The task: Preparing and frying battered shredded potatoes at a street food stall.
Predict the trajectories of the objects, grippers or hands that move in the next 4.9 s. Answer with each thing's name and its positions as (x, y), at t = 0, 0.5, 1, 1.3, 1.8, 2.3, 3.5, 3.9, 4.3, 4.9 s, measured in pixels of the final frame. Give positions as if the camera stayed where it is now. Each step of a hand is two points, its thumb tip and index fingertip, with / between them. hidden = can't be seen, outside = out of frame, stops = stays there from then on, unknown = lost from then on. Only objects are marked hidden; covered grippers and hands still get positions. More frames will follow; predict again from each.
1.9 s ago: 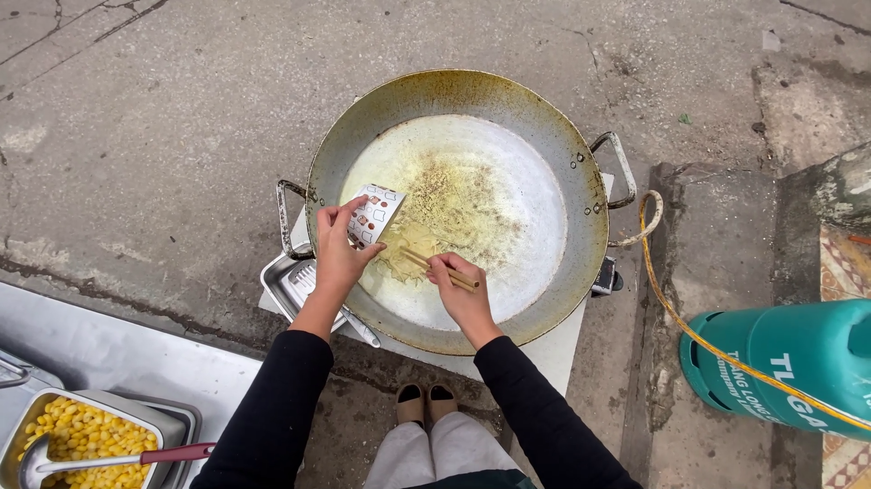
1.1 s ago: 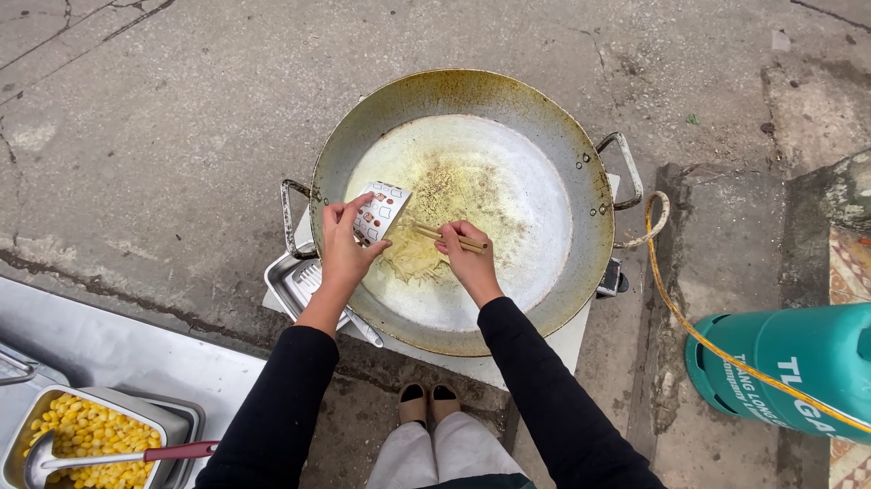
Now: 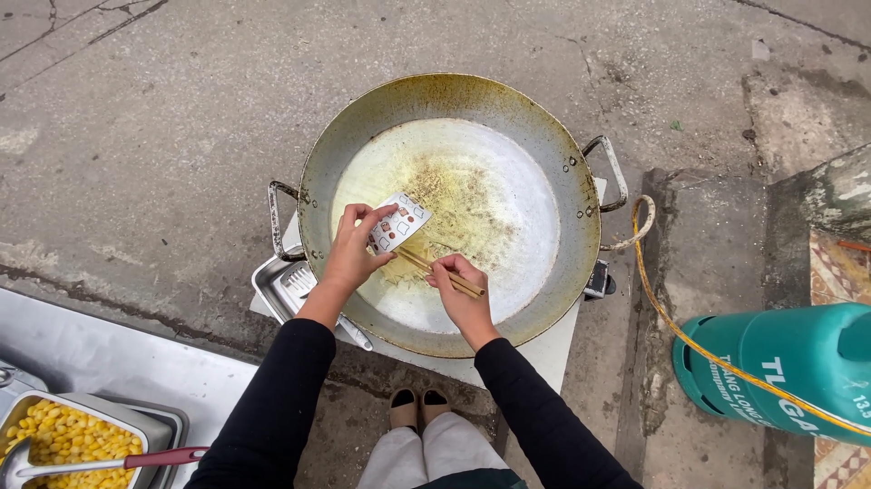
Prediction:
small patterned bowl: (399, 223) (382, 223) (352, 240) (248, 331) outside outside (308, 300) (312, 299) (318, 300) (310, 303)
pair of wooden chopsticks: (440, 270) (450, 264) (460, 249) (364, 310) outside outside (443, 248) (444, 245) (446, 250) (417, 243)
left hand: (391, 262)/(393, 209) (386, 257)/(367, 207) (364, 263)/(311, 241) (237, 383)/(217, 370) outside outside (309, 334)/(270, 333) (311, 329)/(273, 330) (316, 330)/(280, 331) (311, 337)/(275, 339)
right hand: (432, 261)/(428, 263) (441, 258)/(436, 259) (456, 241)/(445, 246) (374, 284)/(364, 305) outside outside (432, 244)/(430, 249) (429, 242)/(428, 244) (430, 245)/(428, 248) (408, 242)/(407, 246)

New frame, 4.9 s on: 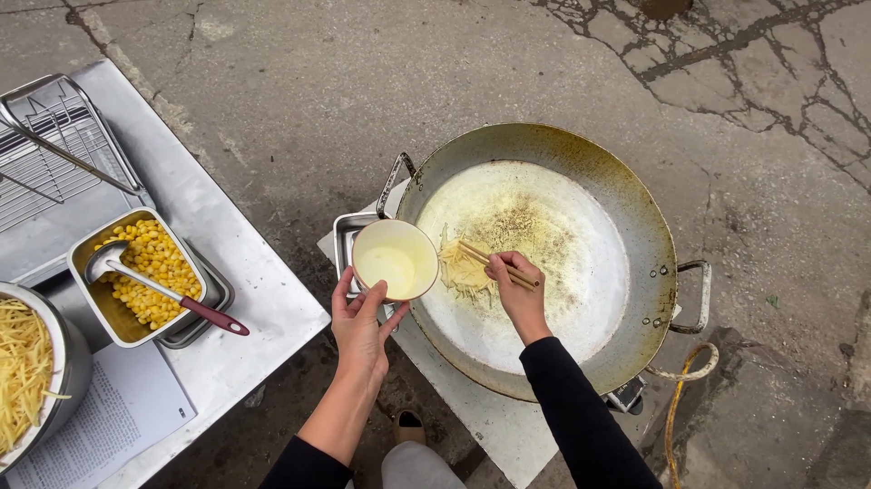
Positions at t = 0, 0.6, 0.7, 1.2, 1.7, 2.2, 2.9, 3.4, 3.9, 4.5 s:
small patterned bowl: (395, 259) (392, 263) (392, 262) (395, 266) (392, 265) (398, 267) (415, 270) stops
pair of wooden chopsticks: (498, 264) (494, 243) (497, 244) (478, 247) (479, 250) (514, 276) (518, 264) (532, 286) (514, 298) (505, 281)
left hand: (383, 286)/(350, 272) (380, 288)/(345, 273) (380, 288)/(345, 274) (383, 291)/(349, 276) (379, 292)/(346, 278) (388, 291)/(353, 277) (404, 293)/(370, 277) stops
right hand: (491, 258)/(487, 261) (491, 229)/(487, 236) (494, 231)/(489, 238) (474, 232)/(471, 240) (475, 237)/(472, 242) (510, 263)/(505, 268) (513, 252)/(506, 257) (524, 274)/(518, 280) (510, 285)/(505, 291) (497, 273)/(493, 278)

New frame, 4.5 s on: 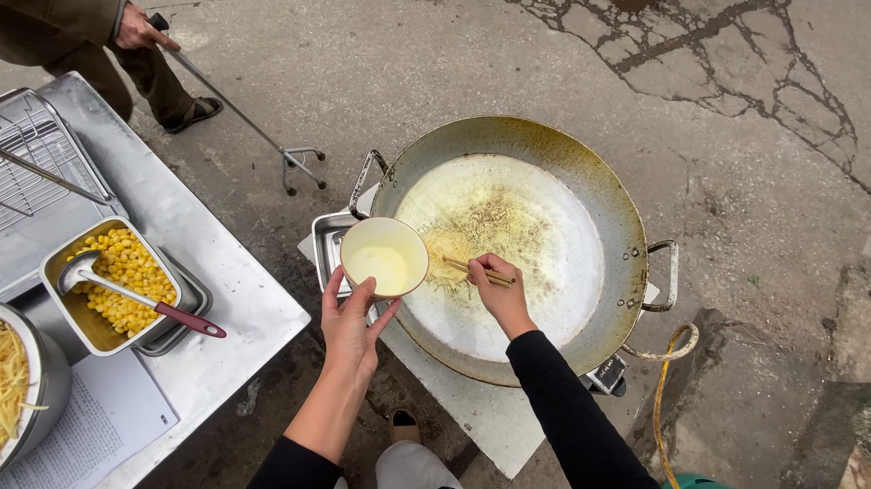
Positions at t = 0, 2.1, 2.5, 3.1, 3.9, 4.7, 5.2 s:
small patterned bowl: (384, 257) hidden (471, 292) (429, 333) (105, 460) outside outside
pair of wooden chopsticks: (478, 270) outside outside (723, 377) (101, 345) outside outside
right hand: (470, 263)/(467, 268) outside outside (761, 370)/(702, 362) (67, 316)/(95, 338) outside outside

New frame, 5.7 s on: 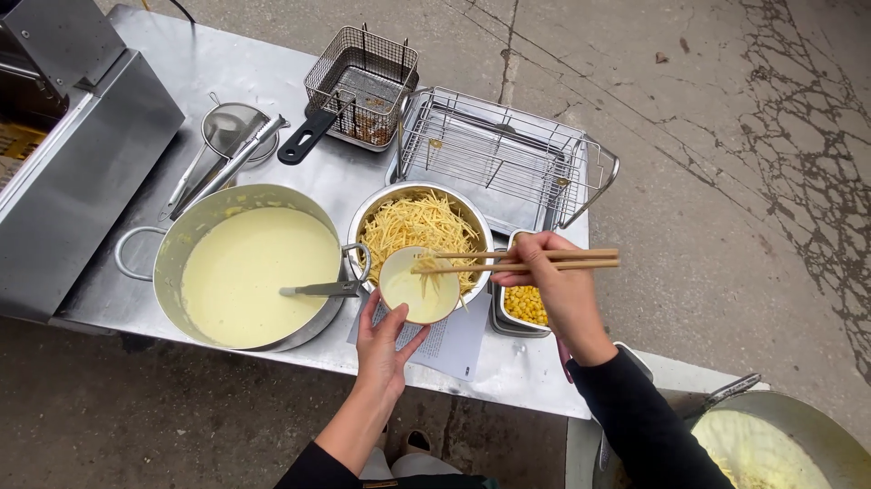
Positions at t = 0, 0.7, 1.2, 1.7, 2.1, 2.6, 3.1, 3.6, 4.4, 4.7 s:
small patterned bowl: (419, 285) (407, 304) (413, 285) (405, 287) (424, 264) (411, 294) (411, 289) (412, 278) (424, 278) (393, 295)
pair of wooden chopsticks: (517, 261) (513, 265) (527, 257) (503, 244) (523, 266) (513, 249) (502, 251) (531, 247) (578, 165) (570, 167)
portion of shredded potato: (427, 272) (401, 312) (409, 291) (399, 292) (417, 268) (406, 299) (407, 292) (407, 282) (424, 283) (396, 296)
left hand: (405, 308)/(376, 292) (398, 329)/(371, 312) (402, 309)/(373, 295) (398, 310)/(364, 297) (413, 288)/(383, 270) (403, 316)/(374, 303) (405, 312)/(374, 299) (407, 299)/(372, 288) (409, 304)/(391, 291) (381, 333)/(358, 316)
right hand: (522, 233)/(514, 251) (534, 238)/(514, 256) (523, 234)/(515, 245) (530, 220)/(509, 239) (523, 239)/(512, 256) (505, 236)/(507, 240) (498, 237)/(498, 248) (559, 217)/(535, 242) (531, 145)/(525, 141) (526, 162)/(524, 171)

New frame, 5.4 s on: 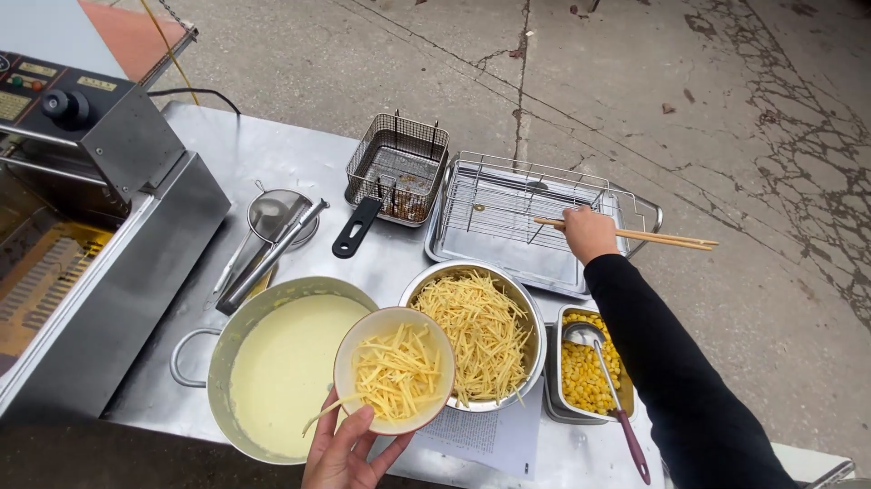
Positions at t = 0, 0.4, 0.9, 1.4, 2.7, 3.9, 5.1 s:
small patterned bowl: (395, 369) (434, 187) (479, 145) (478, 153) (257, 292) (190, 343) (195, 345)
pair of wooden chopsticks: (625, 232) (739, 264) (692, 245) (678, 261) (434, 368) (457, 436) (470, 453)
batter ladle with dark handle: (374, 391) (374, 391) hidden hidden (356, 392) (362, 392) (360, 378)
wire draining rack: (547, 211) (548, 211) (539, 221) (529, 228) (539, 228) stops
portion of shredded potato: (397, 371) (432, 195) (477, 153) (475, 161) (255, 302) (190, 343) (195, 351)
left hand: (373, 409)/(352, 376) (416, 208)/(413, 211) (464, 150)/(454, 164) (468, 160)/(456, 169) (222, 318)/(230, 305) (180, 373)/(133, 341) (163, 378)/(152, 354)
right hand: (561, 222)/(575, 223) (666, 208)/(690, 227) (646, 215)/(651, 219) (655, 213)/(655, 223) (371, 404)/(382, 382) (399, 443)/(409, 417) (401, 423)/(398, 415)

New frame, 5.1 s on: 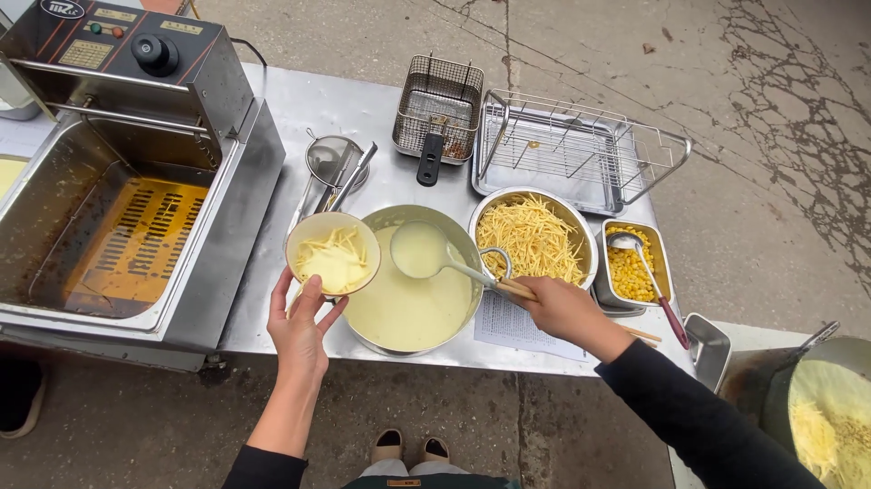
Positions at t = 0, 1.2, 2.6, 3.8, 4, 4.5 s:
small patterned bowl: (332, 254) (851, 407) outside outside outside outside
pair of wooden chopsticks: (578, 312) outside outside outside outside outside
portion of shredded potato: (333, 259) (848, 414) outside outside outside outside
left hand: (320, 278)/(292, 267) (828, 393)/(803, 374) outside outside outside outside
right hand: (516, 299)/(508, 297) outside outside outside outside outside

